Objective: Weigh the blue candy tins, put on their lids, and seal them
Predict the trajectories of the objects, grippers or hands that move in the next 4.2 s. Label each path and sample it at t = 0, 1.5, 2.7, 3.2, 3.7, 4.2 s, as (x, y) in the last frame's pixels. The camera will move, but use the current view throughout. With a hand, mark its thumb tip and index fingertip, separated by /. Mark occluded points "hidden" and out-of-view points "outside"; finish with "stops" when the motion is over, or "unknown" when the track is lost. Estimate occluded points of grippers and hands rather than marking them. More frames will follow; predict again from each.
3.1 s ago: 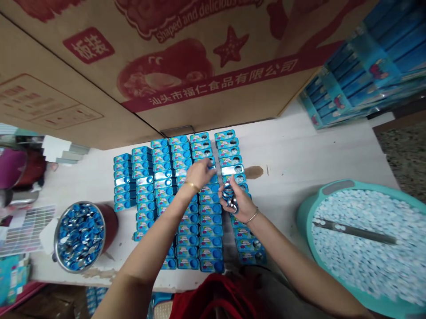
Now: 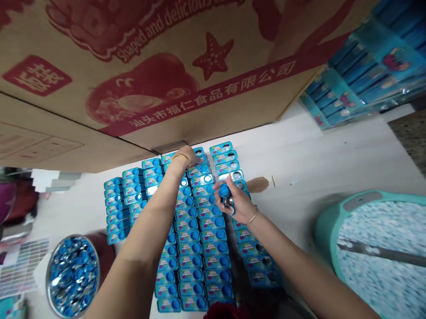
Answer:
handful of blue round lids: (226, 197) (223, 188) (250, 180) (256, 189) (252, 188) (260, 191)
left hand: (203, 163)/(195, 164) (201, 151)/(192, 151) (232, 148)/(229, 138) (229, 153)/(226, 154) (232, 154)/(223, 152) (241, 169)/(240, 168)
right hand: (229, 174)/(215, 189) (223, 167)/(217, 180) (256, 154)/(239, 172) (254, 171)/(247, 171) (248, 170)/(244, 174) (260, 175)/(257, 178)

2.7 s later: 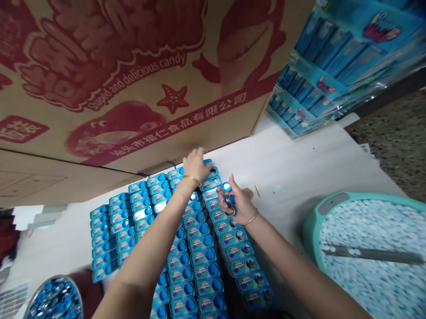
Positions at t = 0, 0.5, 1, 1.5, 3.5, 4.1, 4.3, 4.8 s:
handful of blue round lids: (229, 198) (234, 206) (232, 206) (239, 207) (242, 221) (256, 230) (253, 235) hidden
left hand: (213, 166)/(209, 157) (211, 171)/(209, 172) (214, 171)/(206, 170) (222, 186)/(221, 185) (232, 213)/(234, 212) (237, 208)/(230, 205) (254, 248)/(259, 237) (232, 210)/(223, 207)
right hand: (231, 172)/(220, 190) (230, 189)/(226, 189) (225, 189)/(225, 192) (236, 192)/(236, 194) (258, 207)/(242, 206) (279, 202)/(256, 206) (279, 208)/(254, 212) (283, 219)/(265, 213)

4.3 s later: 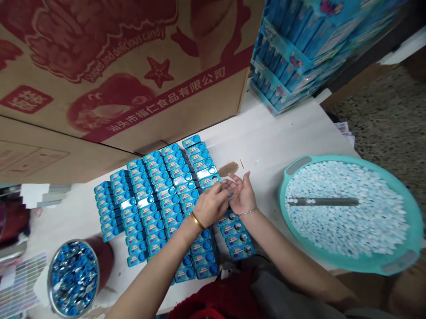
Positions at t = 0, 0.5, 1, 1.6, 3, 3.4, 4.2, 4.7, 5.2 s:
handful of blue round lids: hidden hidden hidden (95, 280) outside outside (263, 240) (258, 238) (256, 220)
left hand: (229, 199)/(234, 193) (216, 179)/(209, 178) (204, 228)/(199, 221) outside outside (216, 299)/(215, 287) (223, 187)/(215, 187) (255, 230)/(247, 225) (229, 202)/(227, 195)
right hand: (250, 170)/(231, 176) (252, 177)/(241, 178) (204, 237)/(206, 219) (98, 295)/(91, 285) (92, 307)/(93, 314) (216, 309)/(219, 294) (258, 220)/(248, 221) (255, 214)/(249, 221) (247, 215)/(243, 210)

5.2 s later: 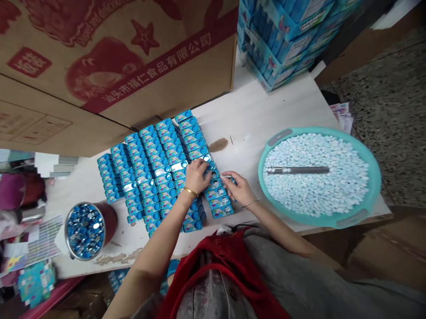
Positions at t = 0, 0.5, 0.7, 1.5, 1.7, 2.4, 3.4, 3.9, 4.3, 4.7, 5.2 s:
handful of blue round lids: (230, 183) (230, 187) (230, 189) (229, 197) (235, 197) (234, 212) (239, 223) (243, 229) (245, 233) (248, 238) (247, 231)
left hand: (210, 170)/(209, 164) (210, 166)/(192, 145) (210, 166)/(196, 145) (213, 178)/(215, 178) (213, 173)/(212, 174) (222, 195)/(222, 196) (221, 197)/(220, 200) unknown
right hand: (222, 177)/(221, 176) (210, 177)/(207, 169) (211, 170)/(212, 171) (225, 179)/(222, 184) (230, 180)/(226, 185) (229, 194)/(228, 198) (233, 207)/(231, 206) unknown

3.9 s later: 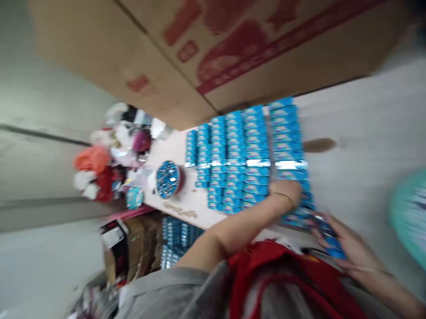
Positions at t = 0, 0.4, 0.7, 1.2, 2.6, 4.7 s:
handful of blue round lids: (320, 233) (322, 239) (324, 245) (324, 239) hidden hidden
holographic sticker sheet: (142, 175) (142, 175) (142, 175) (142, 175) (142, 175) (129, 213)

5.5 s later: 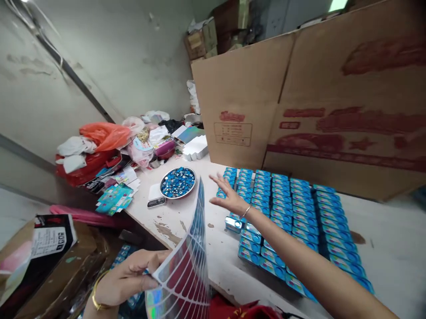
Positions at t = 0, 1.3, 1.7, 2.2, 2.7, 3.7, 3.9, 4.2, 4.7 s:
holographic sticker sheet: (186, 266) (346, 212) (338, 220) (329, 225) (334, 213) (325, 212) (325, 212) (325, 212) (328, 220)
holographic seal sticker strip: hidden hidden hidden (323, 195) (339, 178) (338, 176) stops
left hand: (160, 284)/(149, 289) (324, 179)/(316, 183) (323, 187)/(325, 184) (325, 192)/(327, 194) (334, 171)/(324, 174) (330, 174)/(329, 175) (328, 175)/(324, 168) (328, 176)/(325, 170) (316, 188)/(316, 189)
right hand: (209, 200)/(210, 176) (342, 186)/(341, 192) (334, 186)/(332, 193) (330, 191)/(326, 195) (358, 182)/(341, 183) (349, 177)/(347, 181) (347, 179)/(342, 179) (348, 185)/(339, 179) (328, 190)/(324, 193)

